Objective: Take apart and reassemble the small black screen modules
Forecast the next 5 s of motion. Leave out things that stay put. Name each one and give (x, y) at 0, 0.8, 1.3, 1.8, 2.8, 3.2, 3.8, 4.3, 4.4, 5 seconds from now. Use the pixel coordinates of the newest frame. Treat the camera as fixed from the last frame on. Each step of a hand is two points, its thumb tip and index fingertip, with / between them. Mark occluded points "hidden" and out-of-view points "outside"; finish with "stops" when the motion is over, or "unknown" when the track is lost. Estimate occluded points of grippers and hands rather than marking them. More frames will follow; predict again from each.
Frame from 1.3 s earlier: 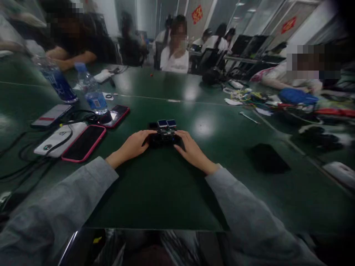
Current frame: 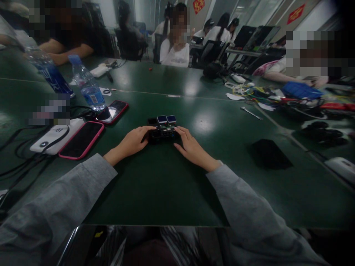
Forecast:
green circuit board with small screen: (172, 125) (181, 125) stops
right hand: (175, 144)/(173, 128) (182, 134)/(183, 128) (173, 143)/(169, 130) stops

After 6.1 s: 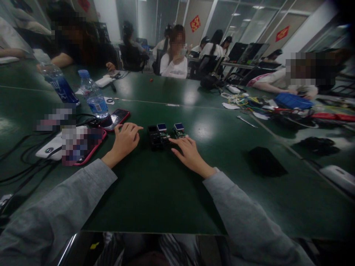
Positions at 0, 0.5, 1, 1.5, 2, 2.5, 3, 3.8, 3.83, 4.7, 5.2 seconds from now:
black plastic module case: (266, 162) (266, 162) (266, 162) (266, 162) (266, 162) (266, 162) (266, 162) (258, 157) (258, 157) (255, 148) (255, 148)
right hand: (174, 149)/(169, 140) (173, 149)/(169, 140) (173, 149)/(169, 139) (173, 149)/(169, 139) (173, 149)/(169, 140) (175, 148)/(169, 140) (180, 143)/(175, 136) (253, 165)/(250, 159) (254, 165)/(251, 158) (249, 155)/(245, 150) (247, 155)/(242, 150)

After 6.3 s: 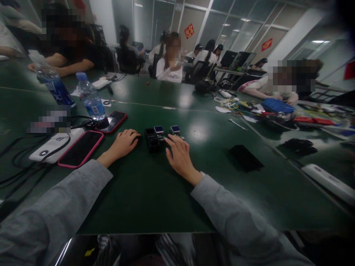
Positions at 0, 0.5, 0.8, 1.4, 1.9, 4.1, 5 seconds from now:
green circuit board with small screen: (160, 134) (163, 137) (164, 140) (169, 140) (169, 137) hidden hidden
right hand: (168, 149)/(164, 139) (163, 148)/(163, 143) (171, 143)/(169, 137) (179, 142)/(172, 136) (166, 143)/(169, 133) unknown

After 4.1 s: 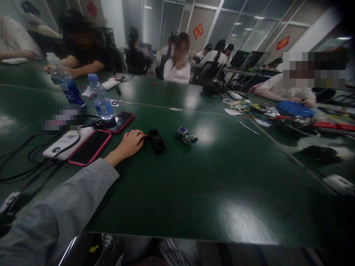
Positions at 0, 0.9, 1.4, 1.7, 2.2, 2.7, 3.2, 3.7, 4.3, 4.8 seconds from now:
green circuit board with small screen: hidden hidden hidden hidden (169, 136) (158, 117) stops
black plastic module case: hidden hidden hidden hidden (169, 139) (158, 120) stops
black plastic module case: (156, 141) (156, 141) (156, 141) (156, 141) (156, 141) (156, 141) (156, 141) (158, 143) (166, 142) (165, 142)

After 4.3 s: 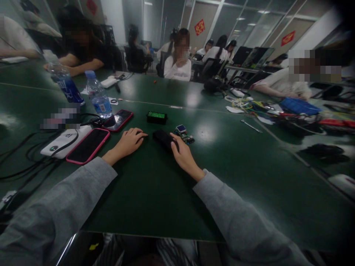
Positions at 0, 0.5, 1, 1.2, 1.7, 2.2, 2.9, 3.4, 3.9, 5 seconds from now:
green circuit board with small screen: (185, 134) (185, 134) (185, 134) (185, 134) (185, 134) (185, 134) (181, 137) stops
black plastic module case: (165, 140) (164, 140) (164, 141) (163, 141) (246, 172) (306, 184) stops
right hand: (171, 142)/(169, 133) (171, 142)/(167, 137) (167, 146)/(167, 135) (165, 149)/(166, 135) (250, 184)/(252, 167) (270, 164)/(293, 150) (182, 138)/(181, 133) (176, 145)/(174, 133) (179, 140)/(178, 134) (178, 142)/(179, 132)

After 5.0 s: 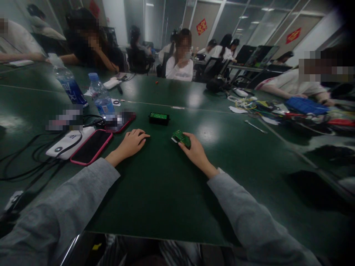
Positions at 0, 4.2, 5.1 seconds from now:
green circuit board with small screen: (181, 139) hidden (151, 132)
black plastic module case: (315, 188) hidden (148, 138)

